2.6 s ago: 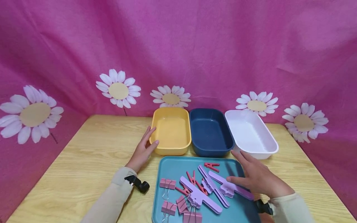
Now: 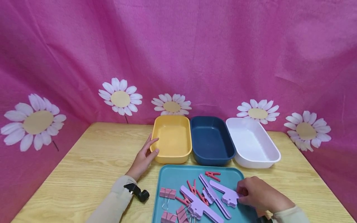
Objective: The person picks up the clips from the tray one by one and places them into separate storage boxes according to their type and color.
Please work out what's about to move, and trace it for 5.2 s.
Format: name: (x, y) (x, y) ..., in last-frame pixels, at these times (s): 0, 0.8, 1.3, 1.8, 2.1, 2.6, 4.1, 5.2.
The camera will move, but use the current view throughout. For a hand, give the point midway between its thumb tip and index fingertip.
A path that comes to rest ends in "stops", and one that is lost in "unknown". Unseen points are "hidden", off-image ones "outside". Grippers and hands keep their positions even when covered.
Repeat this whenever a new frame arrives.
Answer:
large purple bag clip: (231, 195) (233, 190) (234, 184) (236, 177) (238, 172) (240, 162) (250, 143) (250, 147)
right hand: (236, 195) (237, 189) (237, 184) (239, 178) (241, 173) (245, 164) (254, 144) (253, 149)

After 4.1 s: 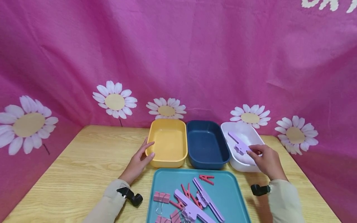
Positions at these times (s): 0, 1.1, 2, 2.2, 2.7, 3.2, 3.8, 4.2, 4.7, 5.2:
large purple bag clip: (243, 146) (243, 150) (244, 156) stops
right hand: (247, 147) (245, 152) (245, 153) (245, 153) (245, 153) (245, 148) (232, 145) (224, 153) (213, 163) (211, 177)

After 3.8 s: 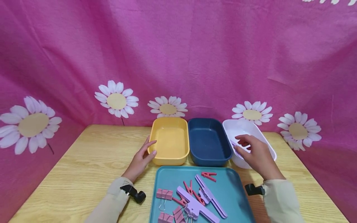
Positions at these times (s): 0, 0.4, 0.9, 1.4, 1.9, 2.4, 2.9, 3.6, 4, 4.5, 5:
right hand: (234, 142) (225, 150) (215, 160) (214, 174) (214, 186) (214, 194) (214, 197) (217, 199) (220, 197) (221, 194) (217, 192)

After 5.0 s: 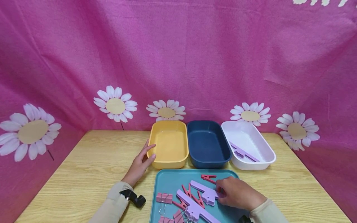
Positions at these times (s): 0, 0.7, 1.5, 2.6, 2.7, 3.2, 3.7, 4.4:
large purple bag clip: (210, 195) (211, 191) (210, 179) (218, 163) (219, 161) (225, 155) (231, 144) (242, 138)
right hand: (217, 194) (219, 190) (217, 180) (224, 164) (226, 163) (231, 156) (236, 145) (247, 138)

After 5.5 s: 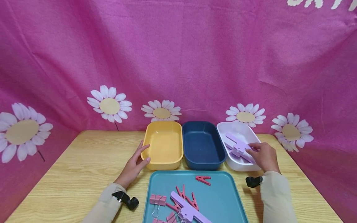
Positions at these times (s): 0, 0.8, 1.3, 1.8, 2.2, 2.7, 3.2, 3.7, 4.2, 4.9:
right hand: (246, 146) (244, 148) (245, 148) (246, 149) (247, 149) (247, 149) (243, 145) (236, 141) (221, 143) (203, 160)

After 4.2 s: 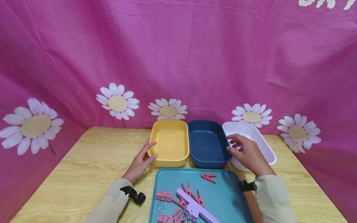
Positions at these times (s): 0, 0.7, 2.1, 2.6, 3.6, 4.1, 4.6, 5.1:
large purple bag clip: (195, 208) (195, 208) (195, 208) (195, 208) (195, 207) (195, 206) (196, 203) (198, 197)
right hand: (227, 142) (209, 159) (201, 192) (199, 202) (201, 204) (203, 205) (204, 200) (205, 196)

